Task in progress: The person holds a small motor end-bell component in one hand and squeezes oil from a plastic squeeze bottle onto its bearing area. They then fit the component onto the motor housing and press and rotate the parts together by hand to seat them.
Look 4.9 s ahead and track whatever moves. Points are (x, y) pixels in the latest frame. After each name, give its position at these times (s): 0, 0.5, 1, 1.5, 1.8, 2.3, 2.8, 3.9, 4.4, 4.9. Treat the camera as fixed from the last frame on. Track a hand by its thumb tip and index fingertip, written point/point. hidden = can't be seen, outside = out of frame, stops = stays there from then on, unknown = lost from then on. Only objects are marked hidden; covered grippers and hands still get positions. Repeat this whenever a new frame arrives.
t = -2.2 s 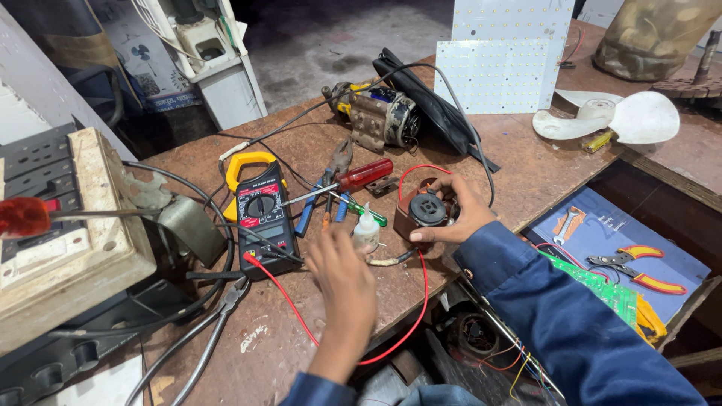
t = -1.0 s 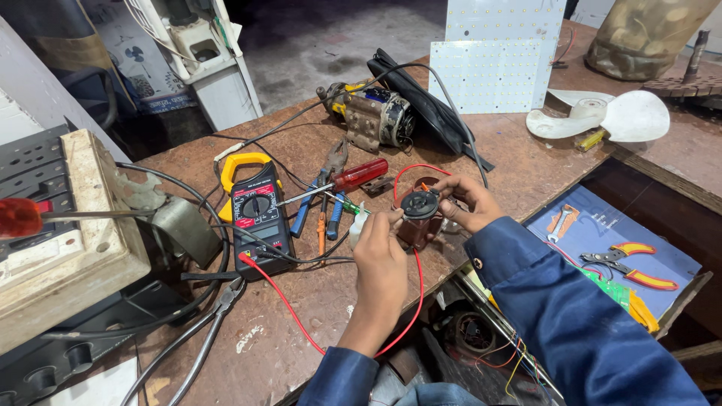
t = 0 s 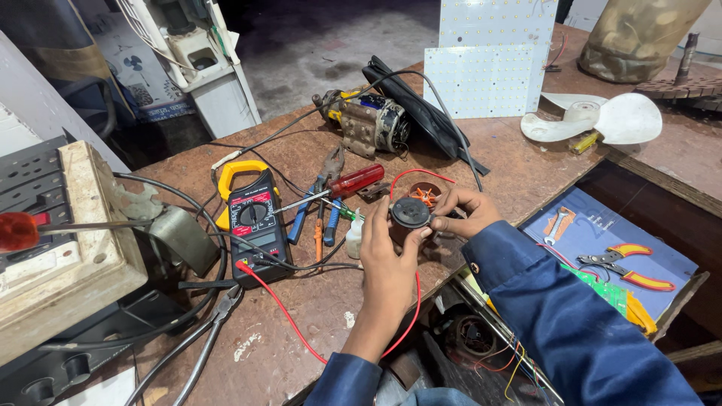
black round end-bell cap: (410, 212) (411, 214) (419, 218) (423, 219) (427, 216) (430, 215) stops
white plastic squeeze bottle: (354, 238) (354, 238) (354, 238) (354, 238) (354, 238) (359, 237) (370, 237) (364, 220) (363, 217) (358, 206)
left hand: (420, 230)/(385, 196) (417, 232)/(381, 192) (415, 242)/(387, 187) (414, 240)/(380, 188) (357, 258)/(320, 234) (364, 256)/(341, 237) (363, 262)/(359, 237) (347, 242)/(363, 204) (346, 236)/(361, 199) (343, 225)/(358, 188)
right hand: (430, 223)/(439, 216) (430, 233)/(432, 194) (427, 245)/(429, 165) (430, 246)/(433, 164) (437, 241)/(439, 162) stops

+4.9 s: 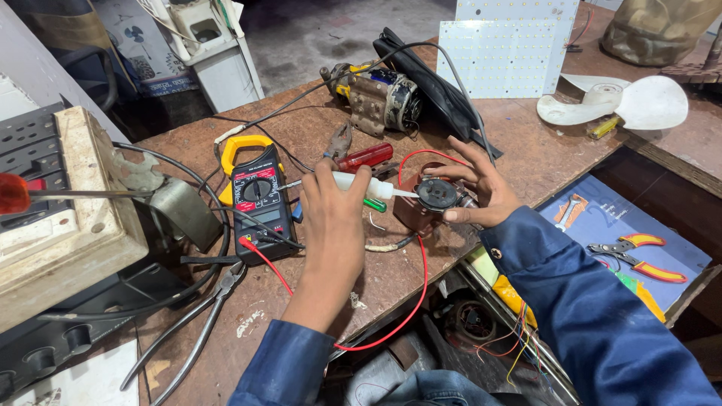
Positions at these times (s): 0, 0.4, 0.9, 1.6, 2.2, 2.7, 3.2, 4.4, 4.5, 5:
white plastic squeeze bottle: (365, 186) (367, 180) (366, 180) (370, 184) (372, 175) (372, 172) (375, 184) (370, 187) (368, 185) (370, 191)
left hand: (348, 206)/(365, 168) (348, 200)/(364, 163) (348, 201)/(364, 161) (356, 201)/(372, 166) (357, 191)/(372, 158) (360, 186)/(373, 154) (360, 201)/(375, 165) (354, 205)/(368, 170) (353, 203)/(365, 168) (357, 207)/(370, 175)

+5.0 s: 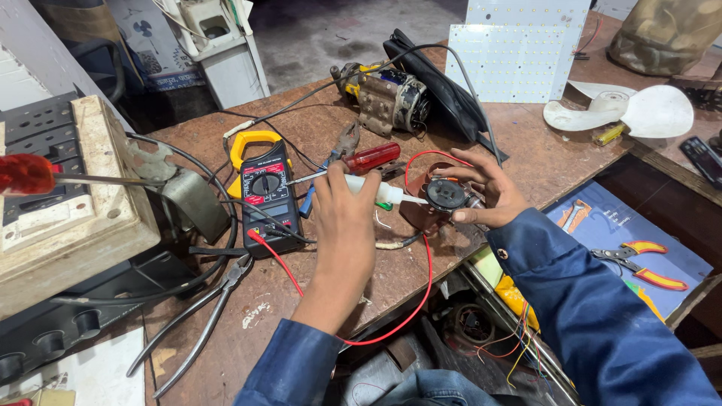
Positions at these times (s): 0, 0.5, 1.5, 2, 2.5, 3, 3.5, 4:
black round end-bell cap: (446, 194) (447, 193) (453, 183) (463, 184) (462, 185) (460, 189) (461, 189) (476, 186)
white plastic squeeze bottle: (376, 189) (381, 191) (373, 186) (383, 175) (384, 173) (383, 170) (385, 164) (400, 160)
left hand: (362, 205)/(376, 174) (367, 209)/(383, 173) (356, 207)/(369, 170) (369, 196)/(380, 161) (370, 189)/(383, 162) (367, 188)/(379, 158) (375, 184)/(385, 155) (395, 175)/(400, 147)
right hand: (455, 220)/(455, 153) (456, 219)/(456, 154) (459, 208)/(470, 148) (456, 200)/(480, 153) (454, 205)/(479, 156) (451, 209)/(477, 158) (451, 207)/(481, 159) (459, 199)/(507, 158)

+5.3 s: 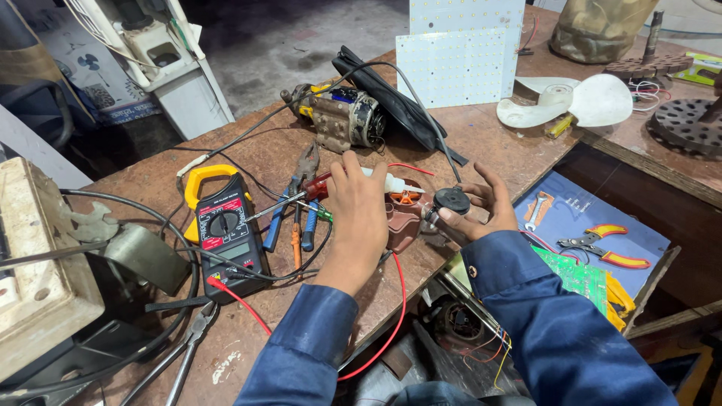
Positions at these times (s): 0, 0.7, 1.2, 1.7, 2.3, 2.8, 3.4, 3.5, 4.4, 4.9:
black round end-bell cap: (452, 201) (450, 202) (448, 202) (445, 203) (444, 202) (437, 202) (436, 201) (436, 201) (422, 199) (416, 203)
white plastic squeeze bottle: (381, 180) (372, 175) (356, 180) (373, 195) (360, 196) (350, 195) (347, 194) (348, 194) (328, 222) (334, 227)
left hand: (372, 191)/(380, 172) (365, 189)/(370, 167) (349, 195)/(353, 176) (363, 207)/(368, 186) (381, 224)/(358, 184) (339, 209)/(346, 186) (339, 212)/(344, 186) (340, 210)/(345, 186) (332, 243)/(318, 226) (332, 248)/(323, 231)
right hand: (444, 217)/(479, 168) (441, 219)/(477, 170) (438, 219)/(471, 168) (438, 224)/(466, 171) (435, 222)/(462, 173) (430, 222)/(457, 172) (430, 221)/(458, 170) (431, 221)/(457, 170) (421, 224)/(445, 160) (414, 227)/(436, 158)

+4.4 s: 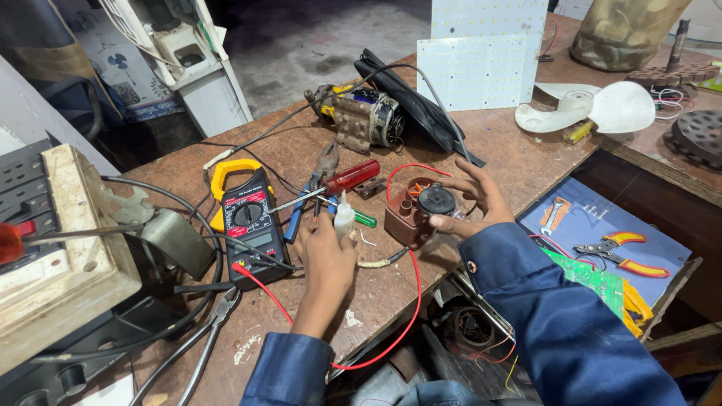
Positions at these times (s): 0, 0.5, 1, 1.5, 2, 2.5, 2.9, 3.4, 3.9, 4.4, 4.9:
black round end-bell cap: (437, 201) (431, 204) (422, 210) (423, 209) (424, 206) (422, 216) (426, 215) (423, 208) (397, 192) stops
white plastic squeeze bottle: (344, 219) (349, 224) (354, 227) stops
left hand: (346, 240)/(332, 224) (345, 245)/(337, 229) (350, 248)/(340, 225) (350, 250)/(336, 223) (401, 248)/(379, 221) (424, 238)/(383, 198) (433, 235)/(386, 195) (429, 225)/(380, 194) (407, 209)/(358, 176) (401, 208)/(360, 173) (403, 206)/(368, 165)
right hand: (435, 225)/(461, 162) (428, 228)/(452, 160) (422, 237)/(444, 163) (424, 234)/(444, 162) (429, 232)/(449, 161) (431, 240)/(444, 164) (436, 239)/(448, 161) (442, 235)/(461, 158) (443, 230)/(467, 169) (442, 231)/(463, 171) (441, 232)/(462, 173)

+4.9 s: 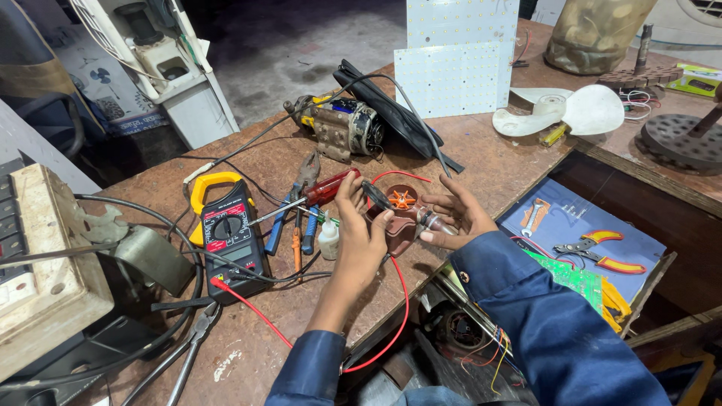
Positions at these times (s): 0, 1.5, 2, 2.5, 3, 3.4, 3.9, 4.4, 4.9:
black round end-bell cap: (377, 197) (395, 200) (395, 202) (396, 204) (397, 205) (399, 203) (403, 204) stops
left hand: (387, 212)/(351, 173) (395, 219)/(399, 177) (389, 223)/(404, 173) (389, 227)/(409, 175) (390, 226)/(411, 175) (392, 224)/(412, 175) (394, 224)/(417, 171) (384, 219)/(408, 158) (390, 207)/(420, 146)
right hand: (427, 237)/(445, 177) (416, 245)/(429, 200) (421, 247)/(424, 194) (418, 245)/(413, 184) (422, 243)/(401, 195) (403, 217)/(404, 196) (400, 213)/(408, 195) (404, 211)/(411, 191) (403, 210)/(412, 190)

